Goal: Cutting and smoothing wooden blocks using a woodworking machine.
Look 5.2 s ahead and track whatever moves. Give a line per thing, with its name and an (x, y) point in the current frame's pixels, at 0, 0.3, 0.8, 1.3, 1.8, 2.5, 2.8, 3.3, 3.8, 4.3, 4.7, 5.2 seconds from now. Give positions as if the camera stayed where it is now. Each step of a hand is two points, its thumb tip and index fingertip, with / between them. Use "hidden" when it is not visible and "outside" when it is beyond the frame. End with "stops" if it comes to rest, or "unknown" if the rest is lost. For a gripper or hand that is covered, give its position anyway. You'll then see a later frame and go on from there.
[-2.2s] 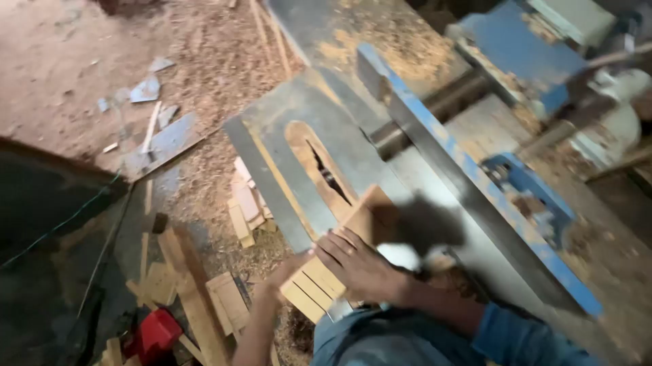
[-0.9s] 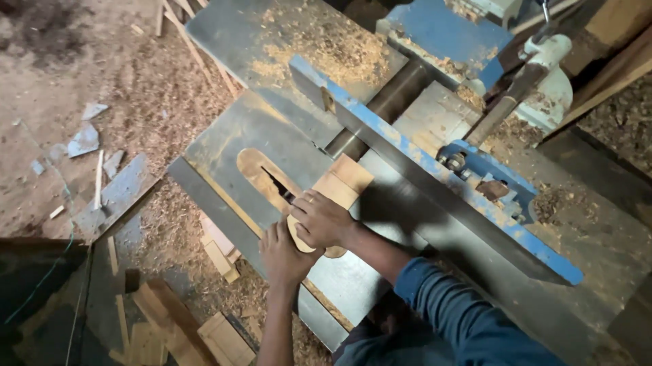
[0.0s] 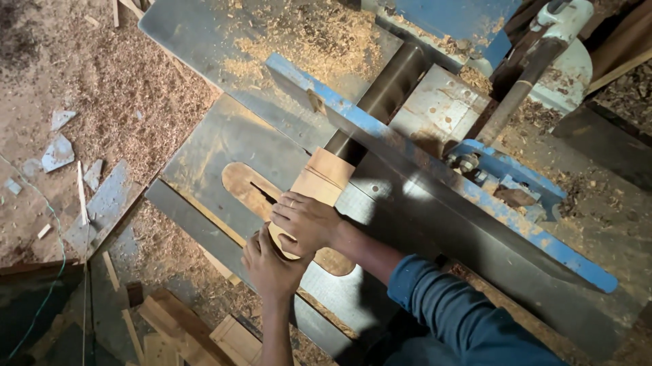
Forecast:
grooved wooden block: (304, 206) (302, 205) (282, 192) (324, 251) (311, 214) (303, 203) (298, 201) (297, 198) (298, 193) (297, 192) (294, 188) (257, 208)
left hand: (312, 246)/(265, 225) (309, 243)/(264, 223) (298, 235)/(248, 222) (313, 294)/(293, 268) (307, 248)/(296, 227) (300, 236)/(293, 220) (295, 234)/(289, 216) (298, 232)/(292, 215) (292, 229)/(285, 211) (286, 232)/(277, 210) (279, 225)/(266, 200) (252, 233)/(227, 223)
right hand: (283, 236)/(274, 214) (283, 237)/(273, 215) (267, 230)/(257, 213) (310, 278)/(298, 255) (294, 228)/(287, 207) (284, 213)/(284, 198) (280, 211)/(282, 196) (276, 204)/(276, 189) (279, 203)/(275, 186) (277, 206)/(269, 186) (272, 208)/(263, 185) (242, 237)/(236, 232)

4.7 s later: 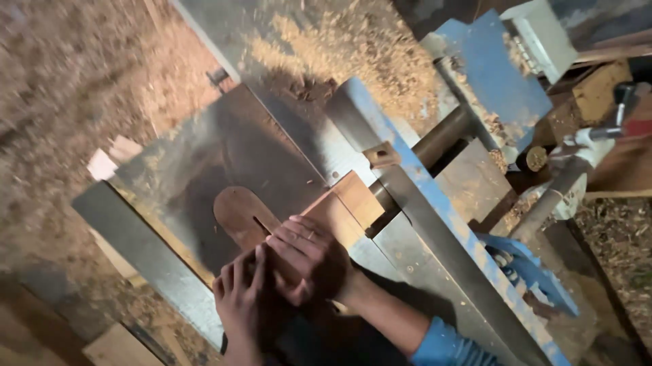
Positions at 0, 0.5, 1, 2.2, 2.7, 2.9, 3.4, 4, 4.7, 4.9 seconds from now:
grooved wooden block: (304, 242) (245, 255) (271, 365) (316, 334) (315, 305) (312, 293) (304, 276) (310, 331) (348, 296) (347, 286)
left hand: (267, 277)/(258, 244) (223, 277)/(190, 260) outside/(239, 354) (302, 346)/(285, 324) (312, 341)/(280, 310) (306, 333)/(276, 304) (303, 309)/(267, 280) (287, 365)/(266, 340) (330, 330)/(314, 303) (324, 320)/(313, 294)
right hand: (278, 270)/(272, 237) (226, 299)/(221, 294) outside (302, 361)/(298, 328) (292, 326)/(286, 301) (290, 317)/(284, 288) (281, 301)/(273, 270) outside/(278, 339) (320, 328)/(315, 295) (319, 321)/(315, 289)

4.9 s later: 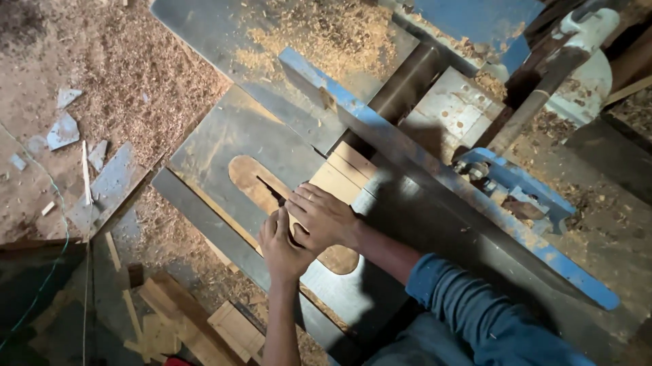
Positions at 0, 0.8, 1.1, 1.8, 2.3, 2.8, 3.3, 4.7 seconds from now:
grooved wooden block: (319, 199) (318, 192) (312, 187) (283, 245) (355, 302) (373, 320) (385, 332) (331, 218)
left hand: (303, 229)/(287, 206) (304, 224)/(280, 199) (299, 221)/(273, 195) (285, 274)/(248, 257) (347, 334)/(329, 311) (364, 350)/(354, 337) outside/(368, 341) (335, 243)/(296, 218)
right hand: (296, 228)/(289, 203) (292, 221)/(286, 196) (286, 219)/(278, 193) (268, 279)/(256, 258) (348, 334)/(336, 314) (383, 349)/(368, 332) outside (317, 228)/(303, 210)

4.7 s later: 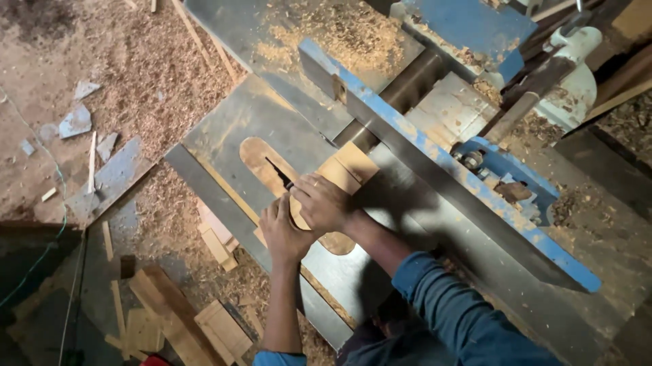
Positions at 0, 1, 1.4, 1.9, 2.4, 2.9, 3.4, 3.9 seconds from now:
grooved wooden block: (319, 197) (314, 180) (289, 168) (334, 243) (333, 204) (323, 194) (311, 180) (305, 177)
left hand: (321, 221)/(287, 192) (319, 210)/(279, 182) (304, 208)/(257, 185) (315, 276)/(288, 246) (318, 240)/(306, 216) (315, 224)/(310, 214) (302, 210)/(302, 200) (293, 202)/(292, 199)
right hand: (305, 205)/(294, 187) (299, 194)/(287, 177) (277, 193)/(259, 180) (298, 271)/(296, 245) (312, 224)/(306, 200) (303, 199)/(304, 191) (290, 183)/(297, 176) (286, 184)/(286, 175)

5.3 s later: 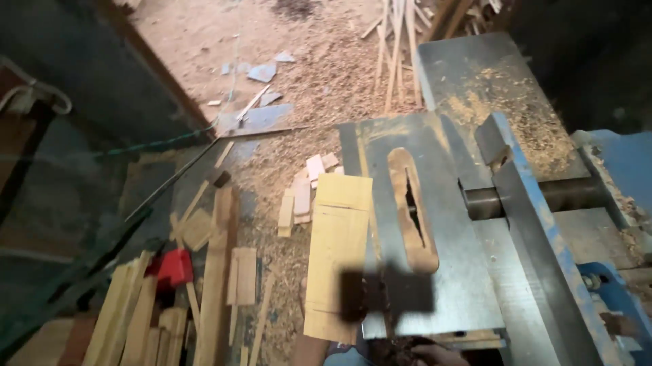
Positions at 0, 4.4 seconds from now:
left hand: (300, 278)/(321, 270) (345, 347)/(330, 323)

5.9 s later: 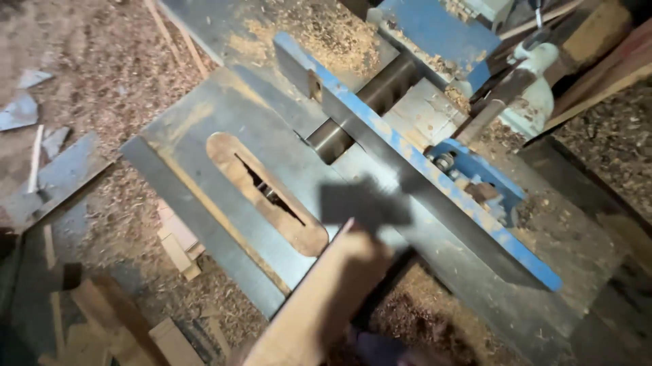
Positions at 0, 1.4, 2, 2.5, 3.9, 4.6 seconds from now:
grooved wooden block: (318, 303) (296, 206) (291, 189) (292, 188) (251, 163) (318, 267)
right hand: (370, 338)/(368, 319) (266, 229)/(257, 203) (263, 216)/(254, 194) (262, 215)/(254, 193) (234, 201)/(219, 181) (282, 296)/(272, 267)

